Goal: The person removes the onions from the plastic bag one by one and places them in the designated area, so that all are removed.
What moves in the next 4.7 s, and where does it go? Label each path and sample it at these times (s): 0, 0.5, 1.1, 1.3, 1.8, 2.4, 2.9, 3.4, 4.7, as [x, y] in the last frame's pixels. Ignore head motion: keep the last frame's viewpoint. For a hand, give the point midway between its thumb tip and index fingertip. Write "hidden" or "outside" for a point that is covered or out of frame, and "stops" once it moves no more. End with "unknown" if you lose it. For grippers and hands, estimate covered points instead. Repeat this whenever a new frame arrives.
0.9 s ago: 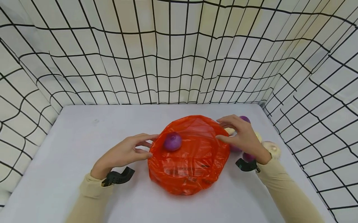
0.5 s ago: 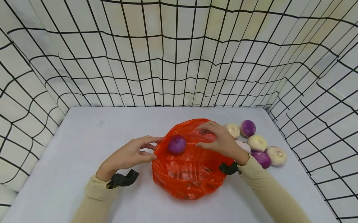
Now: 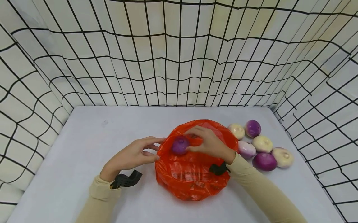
purple onion: [180, 146] [180, 146] [177, 142] [176, 142] [178, 145] [189, 142] [200, 142] [212, 142] [245, 152]
right hand: [178, 143] [175, 144] [171, 143] [169, 143] [172, 145] [185, 143] [197, 143] [209, 144] [241, 154]

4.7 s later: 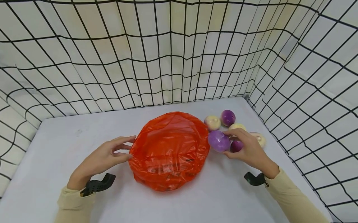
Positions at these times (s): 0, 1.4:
purple onion: [219, 141] [222, 158]
right hand: [216, 144] [219, 160]

